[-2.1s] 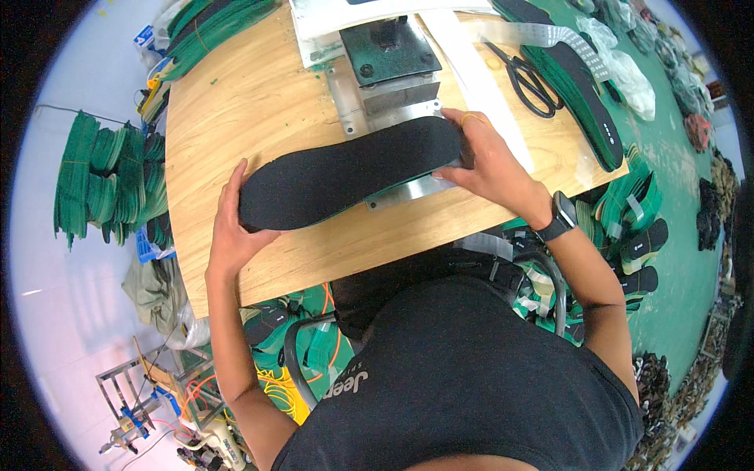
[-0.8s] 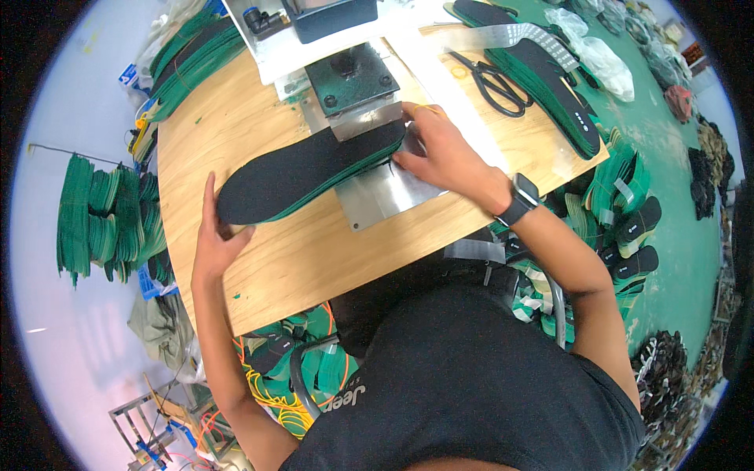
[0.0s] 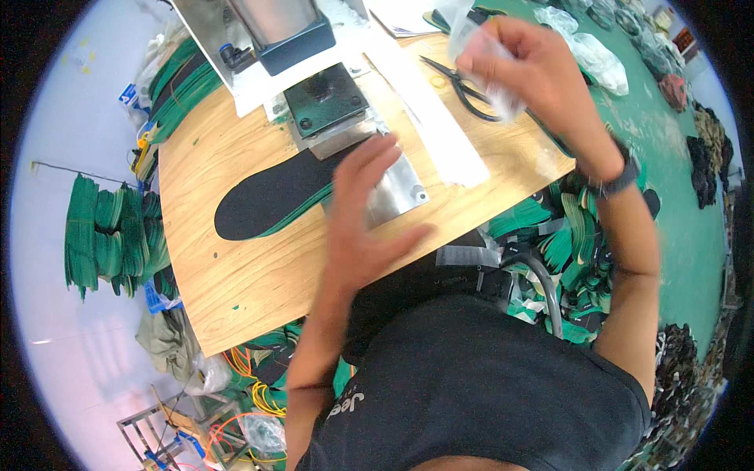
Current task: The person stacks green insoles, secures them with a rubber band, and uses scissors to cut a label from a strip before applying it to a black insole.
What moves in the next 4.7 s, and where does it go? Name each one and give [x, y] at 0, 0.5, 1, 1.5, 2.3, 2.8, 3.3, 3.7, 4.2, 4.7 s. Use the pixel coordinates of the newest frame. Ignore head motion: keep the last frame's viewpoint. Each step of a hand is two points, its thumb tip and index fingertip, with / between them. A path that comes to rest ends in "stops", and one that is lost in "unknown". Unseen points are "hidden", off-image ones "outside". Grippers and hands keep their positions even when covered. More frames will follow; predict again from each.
translucent label strip: [483, 65] [432, 188] [392, 207] [406, 217] [345, 232] [383, 249] [394, 264] [396, 295] [456, 272] [409, 247]
black scissors: [464, 87] [471, 86] [473, 87] [438, 212] [464, 250] [470, 259] [472, 269] [497, 284] [479, 114] [485, 113]
left hand: [423, 218]/[390, 148] [425, 198]/[433, 198] [394, 227]/[400, 225] [393, 218]/[405, 214] [335, 220]/[345, 213] [383, 244]/[391, 242] [398, 256]/[405, 258] [391, 275]/[394, 276] [450, 258]/[459, 251] [379, 232]/[392, 196]
right hand: [468, 63]/[481, 64] [492, 88]/[492, 76] [484, 91]/[491, 74] [440, 244]/[439, 190] [471, 307]/[454, 225] [490, 322]/[451, 237] [489, 320]/[451, 245] [500, 314]/[480, 259] [488, 132]/[496, 100] [415, 230]/[407, 236]

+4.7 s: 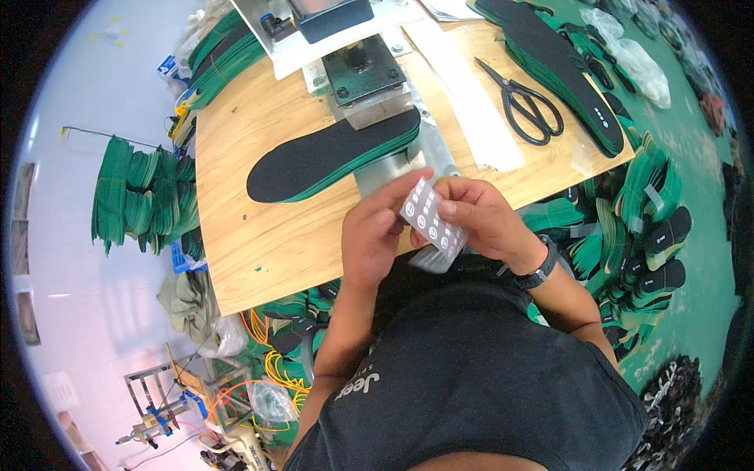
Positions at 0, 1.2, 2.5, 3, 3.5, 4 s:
translucent label strip: [432, 221] [428, 190] [413, 189] stops
left hand: [404, 206]/[420, 172] [359, 160]/[334, 115] [364, 163]/[340, 119] [366, 164]/[343, 120] [361, 163]/[343, 136] [359, 164]/[342, 138]
right hand: [440, 207]/[433, 213] [431, 167]/[430, 183] [408, 140]/[406, 154] [408, 139]/[403, 153] [409, 135]/[406, 153] [411, 140]/[410, 160]

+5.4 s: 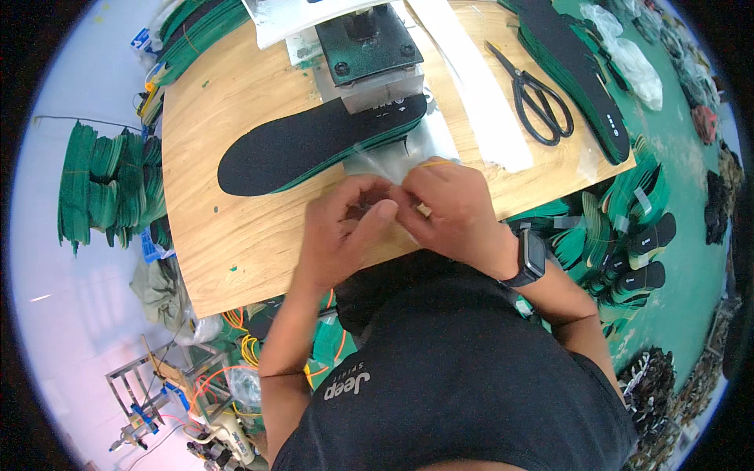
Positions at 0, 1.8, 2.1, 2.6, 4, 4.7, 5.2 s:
translucent label strip: [391, 188] [390, 213] [378, 209] [368, 208] [397, 232] [394, 246] [406, 242]
black scissors: [533, 95] [538, 94] [563, 111] [491, 247] [480, 251] [550, 238] [542, 121]
left hand: [384, 196]/[379, 189] [381, 199]/[384, 201] [369, 197]/[370, 196] [355, 189]/[359, 189] [390, 214]/[393, 214] [404, 220]/[404, 213] [405, 236]/[403, 231]
right hand: [400, 198]/[414, 193] [552, 112]/[560, 84] [563, 149]/[557, 107] [495, 317]/[475, 220] [482, 309]/[469, 217] [520, 265]/[535, 202] [547, 138]/[558, 104]

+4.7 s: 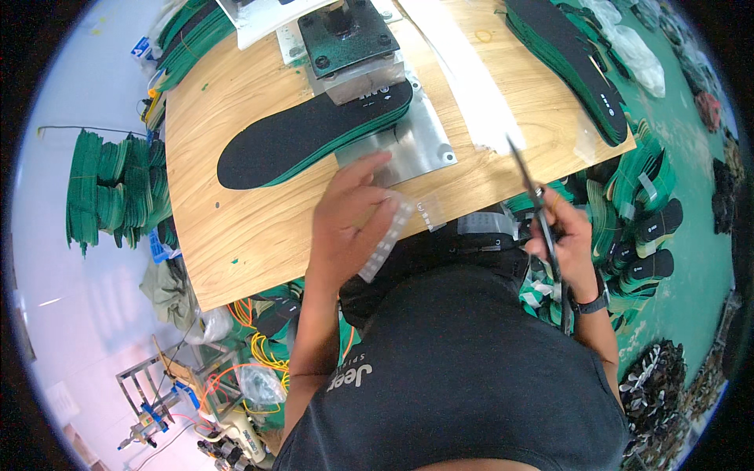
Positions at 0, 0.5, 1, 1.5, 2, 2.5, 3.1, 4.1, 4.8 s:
stack of black and green insoles: [312, 137] [312, 137] [312, 137] [314, 133] [307, 165] [304, 164] [308, 177] [314, 179] [318, 181]
black insole with tan underside: [312, 131] [312, 131] [312, 131] [314, 129] [307, 161] [304, 161] [308, 174] [313, 176] [320, 178]
translucent label strip: [389, 235] [400, 231] [399, 214] [477, 67] [461, 21] stops
black scissors: [542, 218] [530, 103] [527, 81] [527, 81] [518, 70] [528, 85] [430, 239] [423, 223] [411, 242]
left hand: [394, 207]/[394, 200] [395, 222]/[393, 218] [389, 206]/[389, 196] [333, 145]/[312, 96] [327, 183]/[303, 128] [333, 175]/[310, 124] [346, 186]/[319, 130] [349, 190]/[317, 131] [352, 188]/[316, 131]
right hand: [515, 250]/[528, 185] [539, 121]/[547, 86] [419, 224]/[419, 189] [501, 32]/[516, 54] [510, 61]/[516, 49] [516, 70]/[522, 64] [400, 208]/[370, 174] [387, 174]/[368, 153] [383, 188]/[368, 166]

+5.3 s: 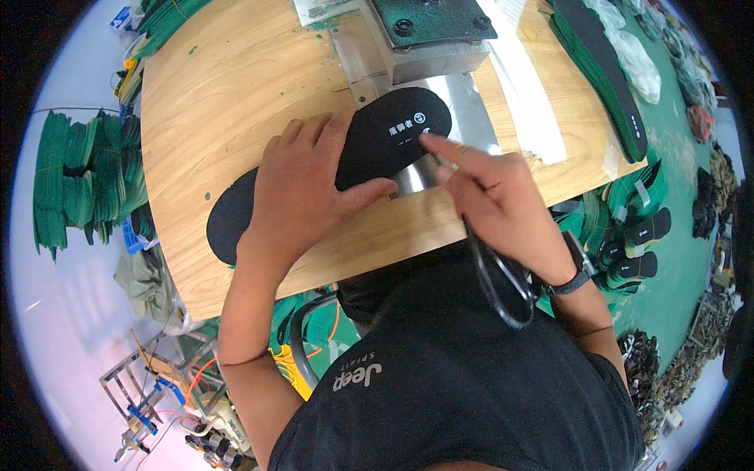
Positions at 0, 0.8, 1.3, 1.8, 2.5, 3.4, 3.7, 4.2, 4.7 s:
black scissors: [485, 250] [485, 257] [505, 241] [504, 247] [509, 238] [499, 257] [502, 253] [468, 270] [487, 270]
right hand: [440, 180]/[420, 147] [459, 188]/[439, 157] [462, 174]/[438, 149] [461, 177]/[440, 152] [480, 165]/[462, 136] [464, 177]/[443, 152] [466, 176]/[445, 151] [435, 198]/[412, 165] [456, 192]/[433, 155]

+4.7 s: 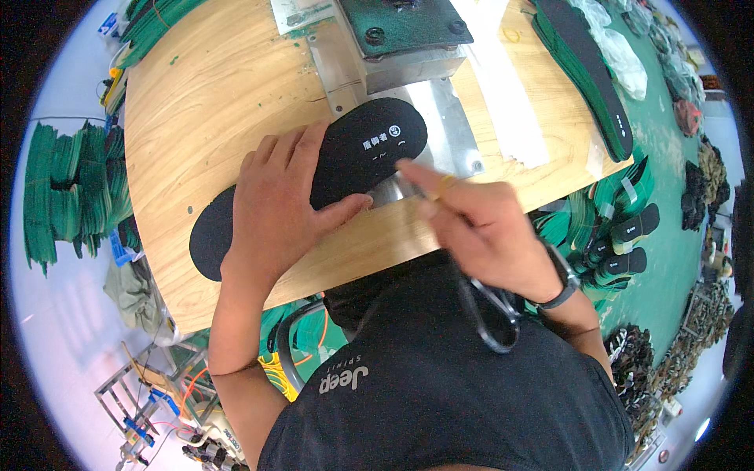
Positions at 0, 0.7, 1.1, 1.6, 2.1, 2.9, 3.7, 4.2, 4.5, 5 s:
stack of black and green insoles: [319, 184] [315, 187] [303, 192] [288, 197] [279, 182] [253, 171] stops
black insole with tan underside: [320, 180] [313, 182] [300, 180] [203, 168] [481, 207] [367, 150] [392, 183] [397, 175] [397, 181] [386, 175]
black scissors: [469, 277] [561, 155] [546, 121] [558, 117] stops
left hand: [356, 198]/[320, 122] [347, 209]/[322, 116] [314, 213]/[307, 122] [210, 222]/[201, 188] [306, 188]/[290, 121] [281, 174]/[254, 112] [277, 177]/[251, 113] [272, 172]/[251, 110] [276, 175]/[254, 112] [278, 170]/[254, 109]
right hand: [433, 201]/[409, 164] [555, 105]/[555, 84] [538, 76]/[540, 58] [462, 213]/[477, 139] [485, 141]/[471, 129] [495, 36]/[423, 21] [496, 81]/[435, 68] [470, 70]/[416, 57] [434, 108]/[412, 68] [406, 91]/[390, 55]

